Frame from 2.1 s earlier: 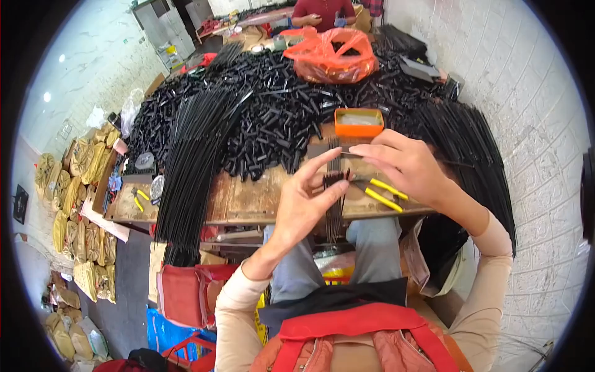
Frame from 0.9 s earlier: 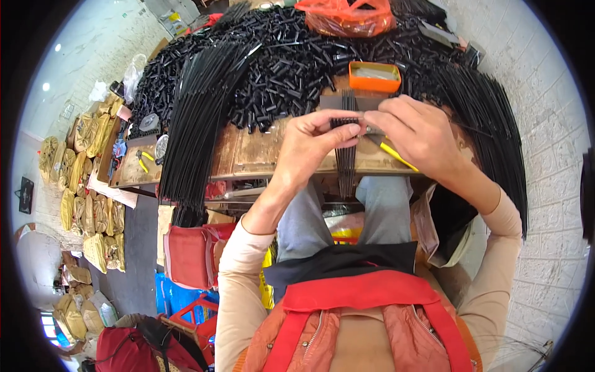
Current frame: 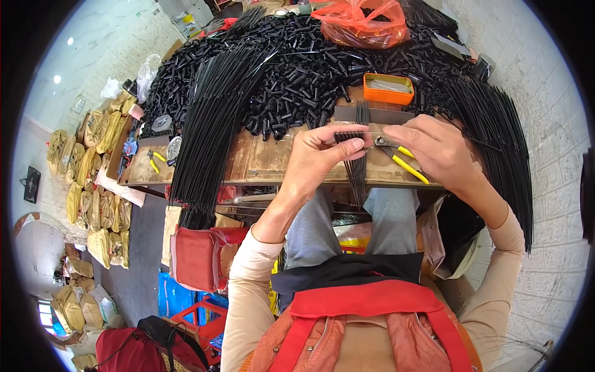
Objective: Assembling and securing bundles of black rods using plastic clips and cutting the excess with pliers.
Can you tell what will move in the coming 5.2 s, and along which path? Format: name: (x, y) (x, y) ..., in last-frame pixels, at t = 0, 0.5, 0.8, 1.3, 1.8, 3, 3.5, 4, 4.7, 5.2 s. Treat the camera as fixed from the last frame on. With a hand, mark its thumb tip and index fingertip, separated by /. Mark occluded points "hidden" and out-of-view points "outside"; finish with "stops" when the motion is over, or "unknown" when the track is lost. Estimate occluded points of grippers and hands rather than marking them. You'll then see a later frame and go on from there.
bundle of black umbrella ribs: (357, 163) (359, 161) (360, 156) (362, 150) (362, 155) (360, 149) stops
thin metal wire: (366, 132) (365, 145) (353, 173) (353, 211) (357, 206) (379, 190) (375, 190) (385, 185) (390, 182) (392, 181)
left hand: (358, 142)/(363, 127) (356, 195)/(370, 157) (361, 193)/(374, 163) (348, 178)/(379, 161) (348, 176)/(377, 159) (361, 196)/(378, 159) stops
right hand: (404, 145)/(393, 126) (403, 160)/(398, 142) (428, 172)/(424, 158) (395, 88)/(394, 88) (386, 111)/(377, 104) (378, 108)/(374, 106) (370, 106)/(369, 103) (380, 107)/(376, 104) (372, 105)/(372, 102) (377, 104)/(374, 100)

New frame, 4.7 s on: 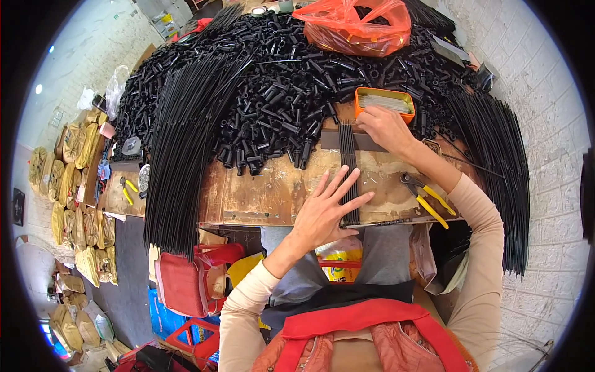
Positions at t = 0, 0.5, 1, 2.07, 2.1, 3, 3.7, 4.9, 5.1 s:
bundle of black umbrella ribs: (350, 184) (349, 183) (348, 184) (349, 230) (348, 230) hidden (352, 214) (434, 236) (386, 215)
thin metal wire: (383, 222) (386, 221) (383, 228) (342, 325) (342, 325) hidden (347, 273) hidden hidden
left hand: (354, 231)/(373, 193) (354, 232)/(373, 193) (353, 232)/(372, 196) (337, 223)/(369, 203) (338, 223)/(370, 203) unknown
right hand: (363, 126)/(363, 123) (369, 125)/(365, 120) (385, 101)/(384, 99) (380, 137)/(366, 130) (379, 137)/(366, 130) (365, 129)/(360, 123) (357, 262)/(339, 236) (489, 122)/(450, 153) (401, 210)/(382, 220)

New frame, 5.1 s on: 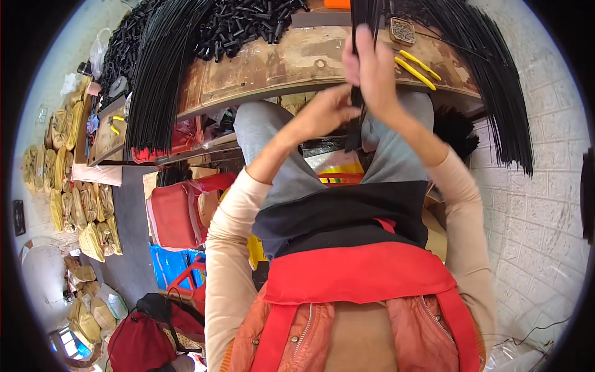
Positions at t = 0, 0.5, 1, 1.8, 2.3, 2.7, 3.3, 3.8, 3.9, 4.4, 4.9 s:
bundle of black umbrella ribs: (361, 60) (354, 66) (351, 81) (344, 95) (346, 95) (343, 94) (337, 99) (344, 179) stops
long black plastic runner: hidden hidden hidden hidden hidden hidden (326, 22) (253, 98) (260, 106) (261, 105) (278, 117)
short black plastic cap: hidden hidden hidden hidden hidden hidden hidden (265, 83) (266, 87) (264, 86) (291, 95)
left hand: (360, 116)/(364, 101) (330, 165)/(329, 165) (332, 179)/(330, 172) (287, 29)/(276, 31) (263, 81)/(265, 67) (274, 43)/(265, 35) (361, 38)/(362, 31) (267, 81)/(277, 81) (271, 88)/(281, 88) (269, 85)/(278, 83) (288, 100)/(297, 98)
right hand: (365, 28)/(352, 52) (355, 43)/(342, 63) (348, 83)/(341, 102) (336, 92)/(336, 95) (337, 91)/(335, 93) (334, 90)/(332, 93) (352, 93)/(324, 104) (325, 135)/(320, 136) (326, 134)/(321, 136) stops

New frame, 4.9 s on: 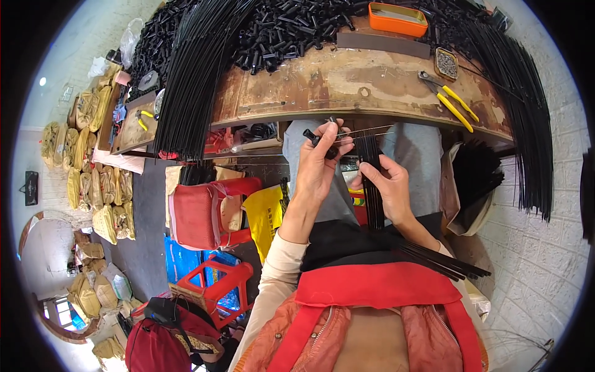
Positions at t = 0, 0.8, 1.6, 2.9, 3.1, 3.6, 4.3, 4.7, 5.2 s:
long black plastic runner: (317, 141) (315, 139) (314, 139) (316, 141) (316, 141) (319, 148) (317, 148) (320, 148) (330, 150)
short black plastic cap: (332, 121) (336, 123) (337, 121) (344, 124) (344, 124) (346, 126) (348, 129) (349, 127) (353, 129)
left hand: (329, 126)/(338, 124) (336, 129)/(336, 115) (336, 129)/(334, 113) (340, 131)/(341, 120) (339, 131)/(341, 121) (325, 132)/(343, 125) (348, 143)/(346, 126) (345, 140)/(346, 124) (347, 144)/(359, 136)

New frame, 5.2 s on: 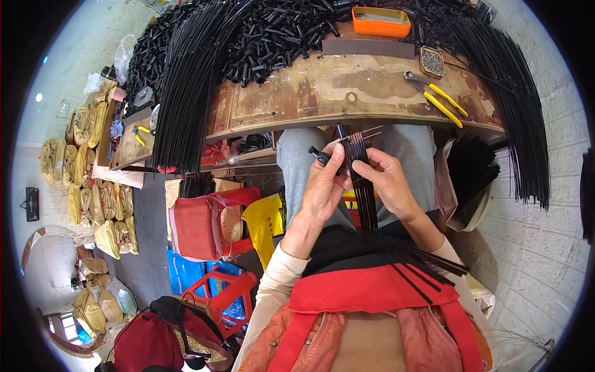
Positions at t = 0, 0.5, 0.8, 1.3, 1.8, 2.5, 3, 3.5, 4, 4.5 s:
bundle of black umbrella ribs: (366, 209) (366, 211) (368, 214) (369, 216) (368, 210) (368, 209) (368, 208) (367, 208) (365, 204) (342, 182)
long black plastic runner: (321, 156) (323, 162) (327, 159) (343, 129) (344, 126) (342, 123) (344, 124) (340, 127) (343, 121) (317, 120)
left hand: (336, 149)/(349, 140) (339, 150)/(356, 147) (340, 145)/(351, 134) (346, 127)/(362, 119) (340, 129)/(343, 120) (339, 126)/(339, 114) (340, 129)/(339, 117) (343, 150)/(326, 118) (344, 147)/(344, 127) (321, 147)/(319, 130)
right hand: (357, 164)/(352, 164) (359, 168)/(351, 162) (359, 169)/(350, 158) (360, 170)/(348, 159) (360, 169)/(349, 159) (360, 167)/(349, 158) (361, 165)/(351, 156) (358, 168)/(348, 157) (358, 163)/(348, 157) (339, 163)/(339, 149)

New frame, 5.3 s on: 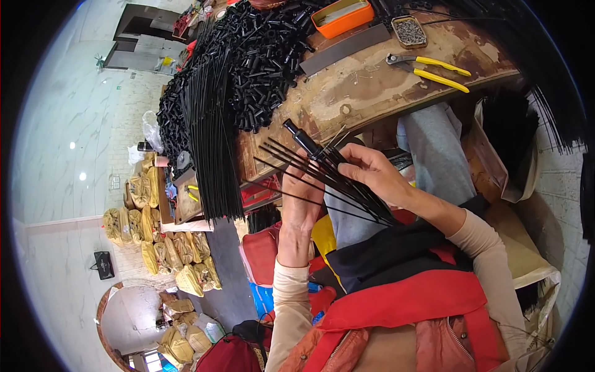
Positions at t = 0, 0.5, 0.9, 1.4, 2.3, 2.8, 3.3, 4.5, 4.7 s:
thin metal wire: (338, 146) (336, 140) (337, 141) (338, 149) (341, 153) (346, 140) (351, 148) hidden hidden
thin metal wire: (335, 139) (330, 135) (330, 138) (333, 146) (337, 148) (343, 135) (347, 141) (336, 128) (338, 130)
long black plastic runner: (303, 139) (300, 140) (303, 142) (308, 148) (306, 152) (316, 129) (316, 132) (309, 121) (310, 121)
left hand: (314, 164)/(313, 147) (316, 166)/(312, 145) (318, 167)/(321, 145) (318, 170)/(326, 149) (316, 182)/(323, 153) (314, 158)/(327, 148) (338, 163)/(331, 160) (326, 148)/(324, 143) (326, 149)/(323, 143)
right hand: (339, 169)/(333, 167) (338, 165)/(332, 165) (342, 167)/(337, 169) (344, 175)/(339, 174) (342, 183)/(339, 178) (346, 169)/(346, 166) (346, 168)/(348, 166) (343, 156)/(342, 152) (344, 157)/(343, 151)

